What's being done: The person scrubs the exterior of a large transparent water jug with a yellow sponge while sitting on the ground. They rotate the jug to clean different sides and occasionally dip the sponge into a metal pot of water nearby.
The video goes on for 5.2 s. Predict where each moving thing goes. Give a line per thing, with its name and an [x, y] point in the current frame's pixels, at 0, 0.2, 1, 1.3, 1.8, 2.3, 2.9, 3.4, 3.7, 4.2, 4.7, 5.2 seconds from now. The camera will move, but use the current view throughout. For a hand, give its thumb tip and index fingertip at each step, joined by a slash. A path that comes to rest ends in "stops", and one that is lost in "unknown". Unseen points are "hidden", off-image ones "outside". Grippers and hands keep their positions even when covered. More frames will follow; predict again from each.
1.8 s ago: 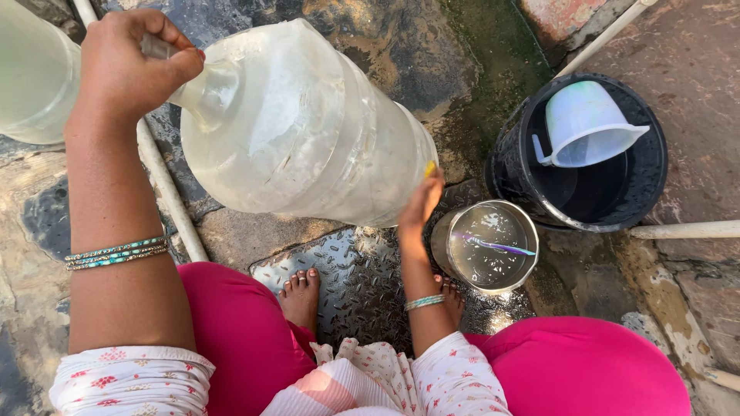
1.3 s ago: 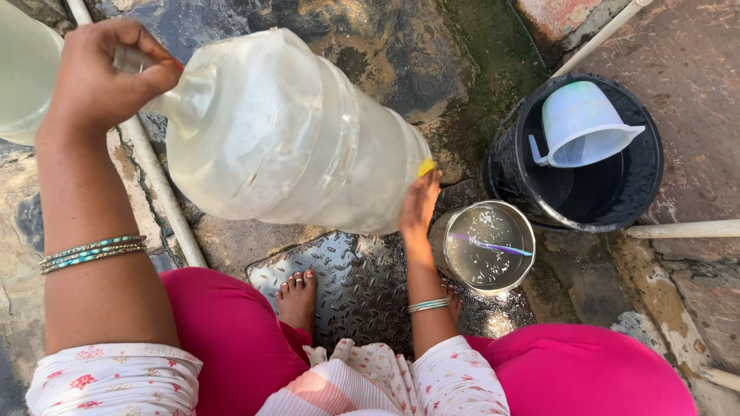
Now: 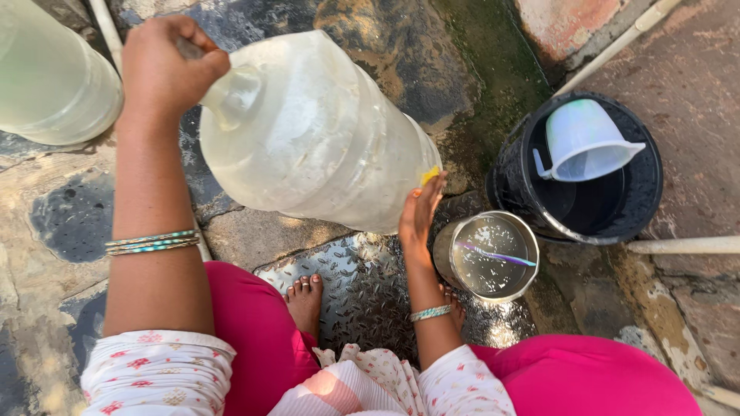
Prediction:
large transparent water jug: [318, 135] [315, 133] [310, 143] [308, 144] [296, 157] [320, 131] [326, 123] [327, 125] [330, 123] [324, 113] [324, 123] [324, 133]
yellow sponge: [430, 176] [348, 164] [341, 88] [297, 207] [324, 93] [321, 163] [375, 148] [385, 142] [443, 182] [399, 167] [395, 171] [391, 175]
left hand: [214, 61]/[208, 54] [226, 59]/[214, 51] [236, 66]/[230, 64] [228, 54]/[219, 51] [263, 66]/[249, 58] [254, 56]/[238, 44] [255, 58]/[234, 50] [241, 60]/[229, 53] [218, 61]/[214, 57] [214, 59]/[210, 48] unknown
right hand: [416, 188]/[441, 163] [325, 229]/[361, 165] [338, 111]/[354, 66] [249, 262]/[259, 200] [261, 138]/[290, 82] [294, 214]/[302, 159] [350, 198]/[374, 143] [381, 193]/[392, 135] [451, 186]/[446, 173] [381, 203]/[407, 166] [458, 198]/[414, 193] [380, 200]/[400, 169]

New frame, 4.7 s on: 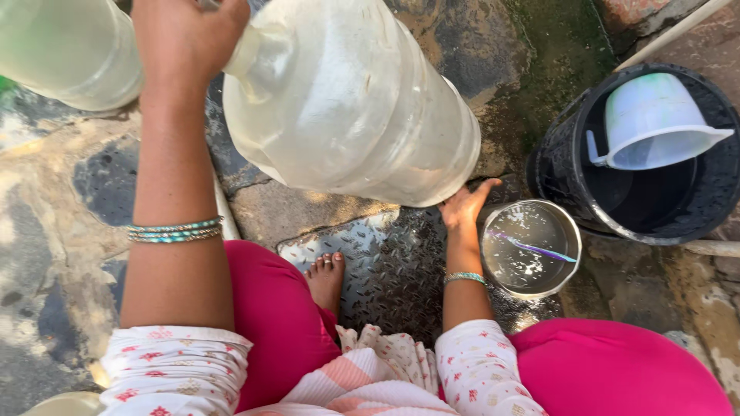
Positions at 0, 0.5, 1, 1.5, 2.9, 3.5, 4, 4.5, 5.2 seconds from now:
large transparent water jug: [348, 97] [349, 108] [350, 104] [344, 98] [320, 100] [327, 95] [340, 97] [345, 92] [350, 85]
yellow sponge: [427, 154] [422, 159] [462, 152] [419, 91] [385, 125] [355, 157] [384, 175] [402, 162] [401, 147]
right hand: [498, 184]/[448, 175] [406, 188]/[432, 152] [445, 171]/[475, 152] [401, 146]/[431, 83] [380, 145]/[378, 124] [357, 171]/[351, 169] [381, 189]/[364, 181] [369, 196]/[405, 158] [379, 202]/[410, 153]

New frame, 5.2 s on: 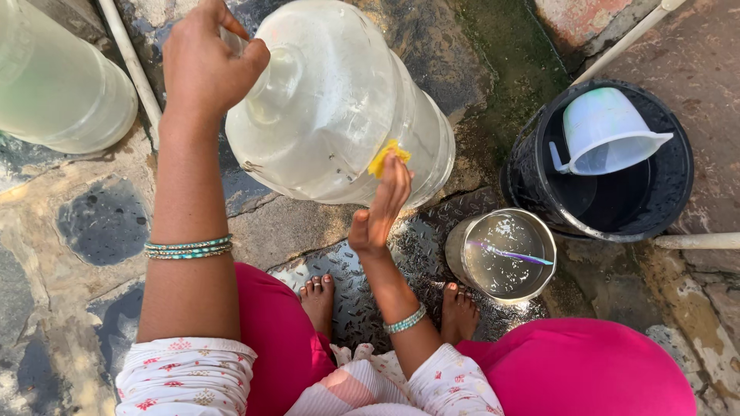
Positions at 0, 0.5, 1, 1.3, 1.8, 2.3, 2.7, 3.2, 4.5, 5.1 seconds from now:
large transparent water jug: [338, 106] [335, 112] [334, 118] [333, 120] [335, 121] [336, 128] [336, 130] [334, 130] [347, 130] [346, 122]
yellow sponge: [387, 157] [420, 126] [411, 139] [406, 147] [398, 159] [404, 154] [408, 150] [448, 168] hidden [410, 140]
left hand: [253, 53]/[236, 40] [246, 61]/[232, 54] [238, 60]/[225, 52] [228, 54]/[216, 47] [216, 58]/[203, 52] [215, 58]/[198, 63] [210, 50]/[194, 60] [216, 57]/[200, 58] [245, 61]/[214, 53] [255, 53]/[228, 47]
right hand: [372, 208]/[395, 162] [427, 175]/[427, 126] [471, 194]/[439, 178] [479, 197]/[447, 178] [390, 193]/[407, 162] [483, 199]/[440, 189] [406, 185]/[411, 147] [424, 174]/[449, 157] [506, 235]/[512, 227] [404, 163]/[417, 137]

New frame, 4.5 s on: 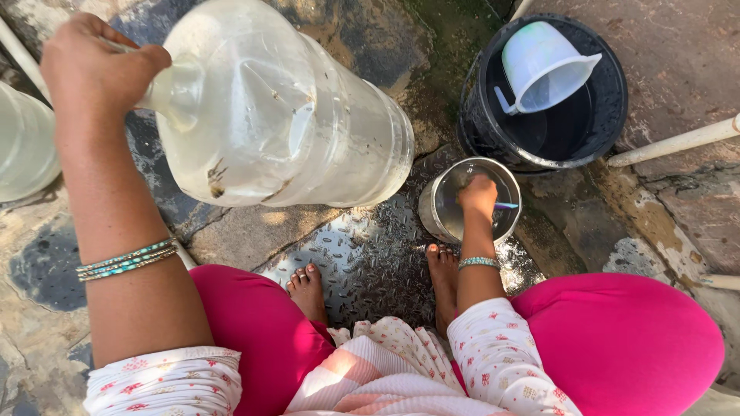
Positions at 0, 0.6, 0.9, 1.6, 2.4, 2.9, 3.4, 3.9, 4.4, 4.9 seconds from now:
large transparent water jug: [283, 113] [279, 105] [279, 105] [267, 110] [270, 112] [274, 118] [271, 118] [274, 118] [266, 117] [274, 112]
yellow sponge: hidden [346, 109] [388, 136] [403, 116] [292, 118] [319, 92] [290, 91] [247, 81] [287, 139] [327, 129]
left hand: [156, 60]/[121, 58] [165, 50]/[133, 48] [161, 55]/[127, 53] [133, 66]/[107, 65] [131, 60]/[94, 61] [134, 46]/[100, 33] [121, 53]/[105, 43] [135, 50]/[124, 47] [133, 59]/[125, 54] [128, 55]/[122, 50]
right hand: [467, 188]/[471, 179] [344, 132]/[353, 105] [367, 150]/[387, 126] [406, 123]/[401, 117] [300, 178]/[307, 122] [327, 133]/[328, 84] [275, 143]/[289, 84] [213, 166]/[249, 68] [276, 218]/[288, 145] [320, 189]/[337, 133]

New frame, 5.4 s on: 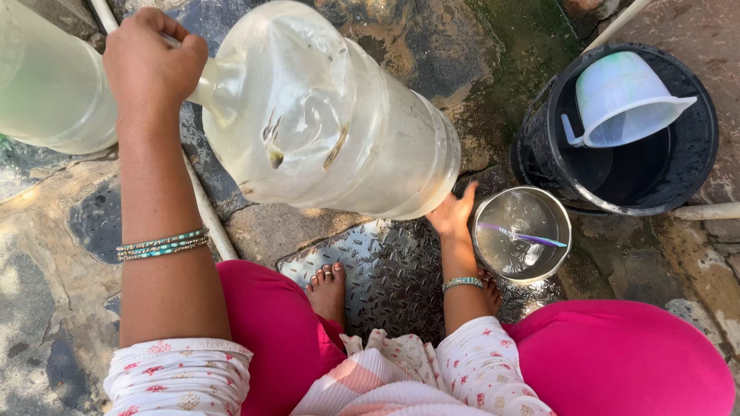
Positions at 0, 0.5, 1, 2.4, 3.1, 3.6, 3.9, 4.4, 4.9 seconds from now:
large transparent water jug: [327, 118] [324, 120] [325, 125] [337, 120] [334, 107] [341, 100] [336, 101] [328, 95] [350, 140]
yellow sponge: [420, 133] [449, 125] [459, 142] [463, 147] [374, 139] [372, 140] [445, 160] [430, 154] [480, 156]
left hand: [189, 51]/[184, 42] [216, 60]/[179, 53] [220, 67]/[182, 53] [213, 55]/[175, 50] [207, 41]/[164, 44] [238, 36]/[203, 23] [224, 48]/[193, 40] [204, 49]/[170, 47] [205, 106]/[196, 112]
right hand: [480, 183]/[436, 174] [460, 132]/[453, 118] [447, 138]/[454, 127] [491, 150]/[459, 141] [344, 187]/[381, 138] [346, 203]/[382, 140] [425, 170]/[449, 142] [409, 167]/[439, 146] [456, 155]/[470, 150]

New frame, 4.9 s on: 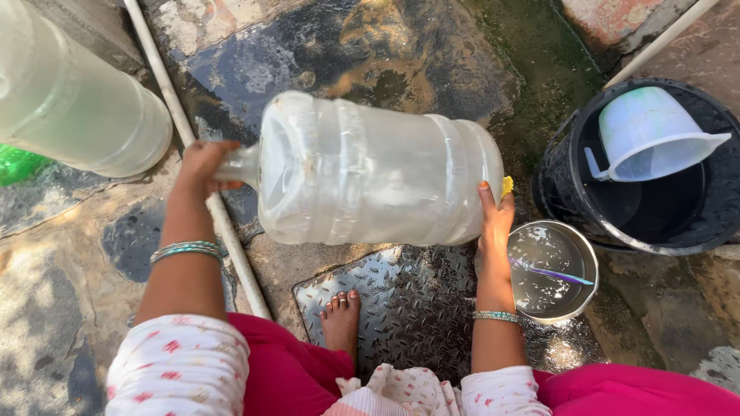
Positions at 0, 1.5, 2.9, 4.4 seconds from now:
large transparent water jug: [372, 171] [343, 162] [346, 202] [347, 191]
yellow sponge: [506, 187] hidden [565, 236] [509, 169]
left hand: [235, 141]/[227, 145] [423, 153]/[418, 131] [431, 175]/[423, 152] [420, 173]/[422, 153]
right hand: [481, 187]/[496, 181] [474, 207]/[437, 187] [562, 225]/[566, 221] [538, 160]/[534, 148]

